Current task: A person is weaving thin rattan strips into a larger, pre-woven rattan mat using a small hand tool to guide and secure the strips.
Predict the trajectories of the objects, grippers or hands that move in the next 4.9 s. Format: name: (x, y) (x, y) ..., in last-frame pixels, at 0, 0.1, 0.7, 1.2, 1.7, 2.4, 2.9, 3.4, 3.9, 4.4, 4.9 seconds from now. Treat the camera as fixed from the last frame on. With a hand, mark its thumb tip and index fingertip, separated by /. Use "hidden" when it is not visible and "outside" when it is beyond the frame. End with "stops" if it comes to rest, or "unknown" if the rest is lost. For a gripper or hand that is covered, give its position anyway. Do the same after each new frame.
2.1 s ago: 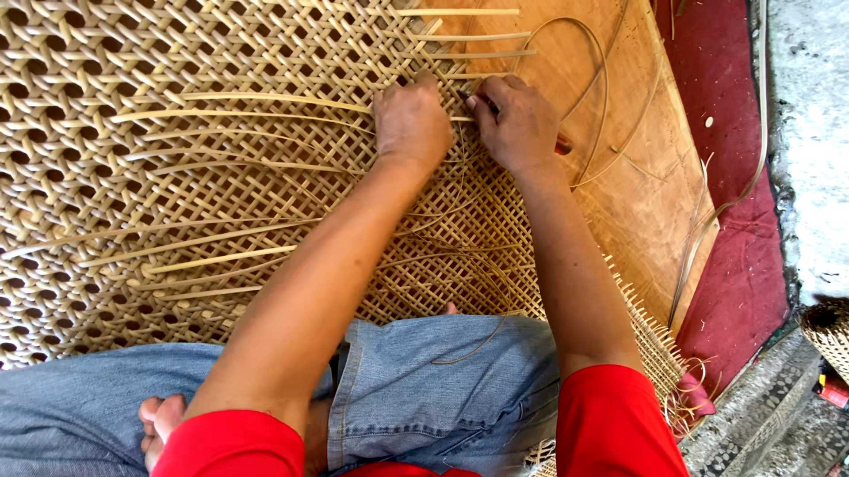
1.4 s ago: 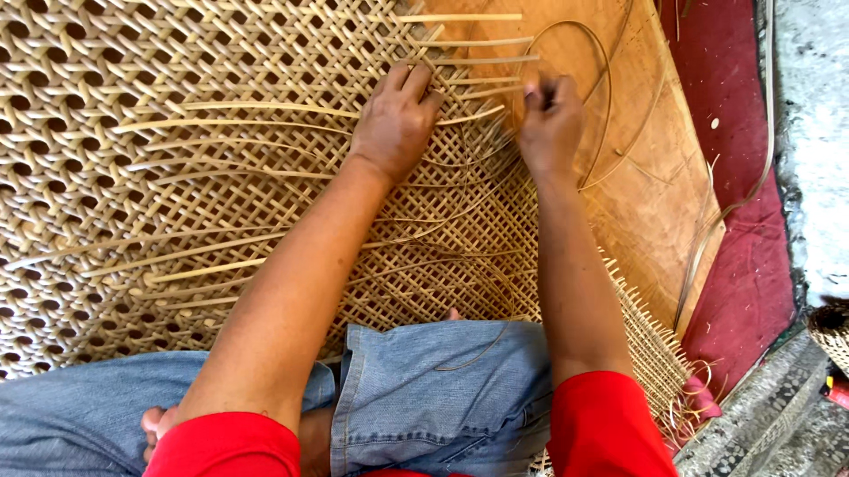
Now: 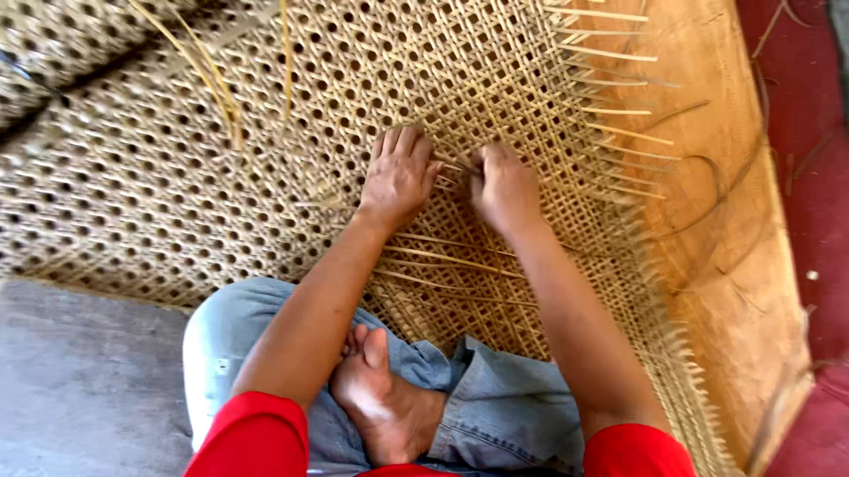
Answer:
thin rattan strip: (448, 166) (542, 201) (454, 194) (432, 151) (439, 152) (361, 145) (356, 144) (358, 145) (400, 126) (369, 132) (463, 148)
left hand: (443, 168)/(423, 154) (452, 178)/(451, 141) (448, 200)/(440, 202) (439, 157)/(425, 160) (438, 162)/(428, 168) (433, 160)/(427, 165) (431, 163)/(427, 163) (430, 157)/(426, 160) (439, 155)/(430, 158) (423, 156)/(422, 160) (428, 153)/(430, 155)
right hand: (474, 173)/(477, 165) (468, 198)/(473, 180) (484, 192)/(482, 194) (441, 183)/(446, 179) (449, 169)/(448, 151) (480, 159)/(478, 157) (441, 165)/(442, 150) (480, 154)/(484, 157) (460, 149)/(476, 159) (461, 149)/(479, 167) (484, 157)/(492, 156)

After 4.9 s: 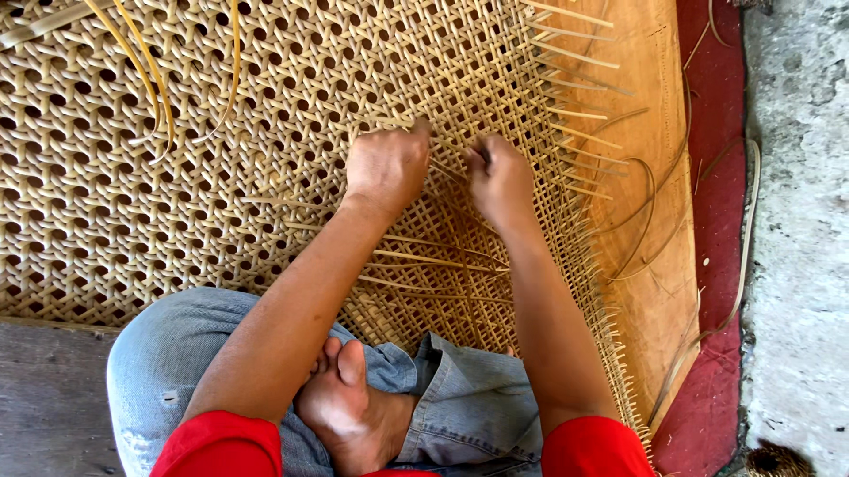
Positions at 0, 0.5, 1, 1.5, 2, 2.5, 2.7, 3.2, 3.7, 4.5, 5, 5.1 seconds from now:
red-handled weaving tool: (537, 197) (543, 196) (549, 196) (543, 178) (572, 222) (598, 260) (608, 275) (582, 243) (501, 140) (568, 191) (567, 181) (569, 195)
thin rattan strip: (444, 146) (438, 149) (435, 159) (434, 159) (567, 227) (501, 161) (530, 178) (555, 174) (449, 161) (446, 158) (446, 158) (455, 155)
left hand: (407, 149)/(409, 151) (424, 166)/(413, 165) (421, 169)/(410, 167) (423, 164)/(410, 162) (424, 149)/(424, 157) (416, 115)/(413, 122) (429, 140)/(431, 141) (531, 189)/(525, 175) (432, 171)/(421, 174) (430, 168)/(423, 175) (431, 170)/(424, 175) (436, 164)/(433, 166)
right hand: (465, 156)/(473, 157) (446, 152)/(451, 153) (467, 144)/(482, 155) (474, 158)/(468, 155) (457, 153)/(469, 148) (540, 176)/(542, 184) (613, 208)/(615, 216) (601, 180)/(602, 182) (468, 155)/(484, 154) (490, 153)/(500, 162) (491, 159)/(489, 159) (491, 163)/(495, 162)

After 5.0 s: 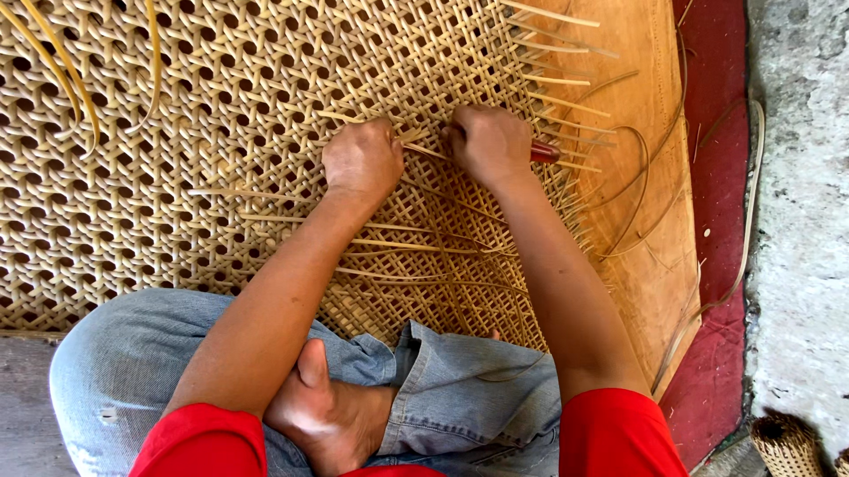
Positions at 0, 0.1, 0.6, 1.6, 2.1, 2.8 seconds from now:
red-handled weaving tool: (541, 154) (544, 169) (522, 152) (478, 119) (564, 169) (558, 189)
thin rattan strip: (411, 135) (422, 131) (473, 139) (430, 149) (438, 147) (469, 141)
left hand: (396, 149)/(390, 154) (402, 142)/(399, 145) (442, 131)/(435, 132) (418, 156)/(411, 153) (429, 156)/(415, 160) (439, 138)/(440, 145)
right hand: (459, 133)/(458, 134) (459, 137)/(464, 136) (497, 149)/(497, 158) (453, 142)/(467, 141) (481, 135)/(494, 137) (486, 131)/(494, 129)

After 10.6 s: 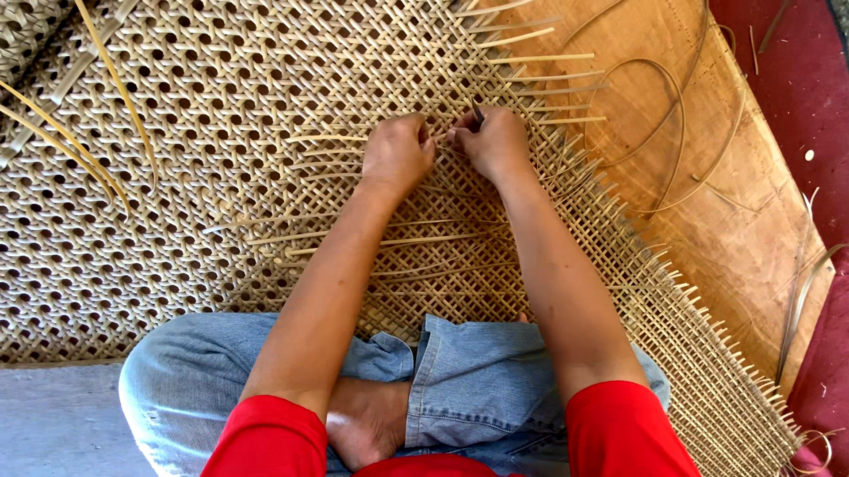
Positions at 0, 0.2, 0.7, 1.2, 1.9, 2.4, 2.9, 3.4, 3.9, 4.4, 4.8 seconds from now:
red-handled weaving tool: (478, 113) (473, 108) (511, 112) (550, 116) hidden hidden (561, 159) (583, 133) (564, 166) (592, 151) (592, 156)
thin rattan strip: (440, 135) (441, 132) (439, 135) (447, 142) (471, 128) (510, 131) (456, 138) (474, 116) (468, 128) (485, 123) (486, 126)
left hand: (437, 148)/(426, 146) (434, 147)/(423, 152) (426, 144)/(427, 155) (428, 149)/(418, 153) (434, 116)/(447, 123) (497, 141)/(494, 133) (441, 143)/(447, 152) (435, 147)/(446, 150) (447, 141)/(447, 149) (450, 136)/(457, 140) (467, 126)/(461, 132)
right hand: (453, 136)/(454, 133) (452, 133)/(459, 134) (450, 130)/(476, 128) (476, 122)/(478, 112) (488, 133)/(498, 145) (536, 121)/(535, 133) (460, 136)/(489, 135) (509, 124)/(509, 121) (492, 135)/(491, 137) (498, 127)/(507, 135) (509, 122)/(512, 134)

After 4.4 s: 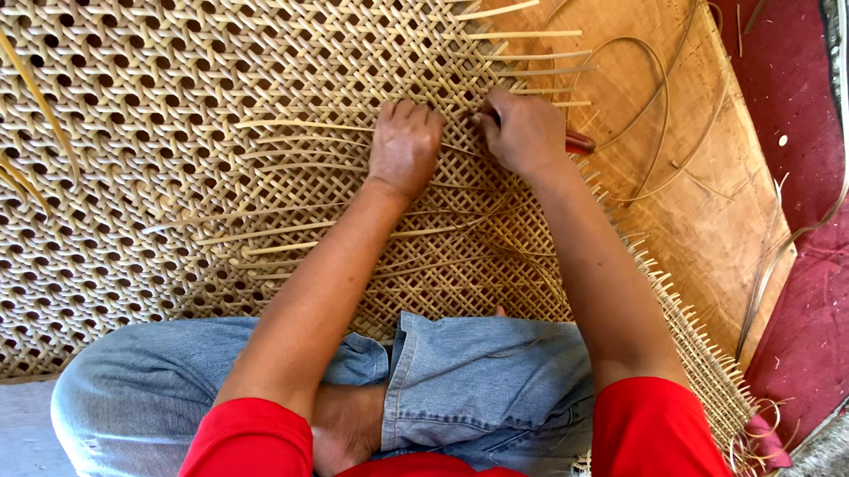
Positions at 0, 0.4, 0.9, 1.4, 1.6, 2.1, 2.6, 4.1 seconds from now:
red-handled weaving tool: (576, 143) (575, 148) (575, 154) (574, 159) (595, 152) (578, 141) hidden (613, 137)
thin rattan strip: (462, 109) (462, 112) (488, 115) (474, 93) (481, 83) (473, 89) (483, 108) hidden
left hand: (423, 123)/(431, 127) (441, 112)/(435, 118) (484, 131)/(480, 112) (435, 135)/(443, 139) (439, 137)/(445, 139) (442, 135)/(446, 141) (474, 120)/(469, 116) (472, 137)/(475, 133)
right hand: (475, 113)/(486, 122) (487, 108)/(491, 122) (511, 109)/(505, 105) (483, 121)/(497, 124) (507, 103)/(518, 116) (509, 128)/(499, 118) (486, 101)/(502, 111) (526, 106)/(529, 116)

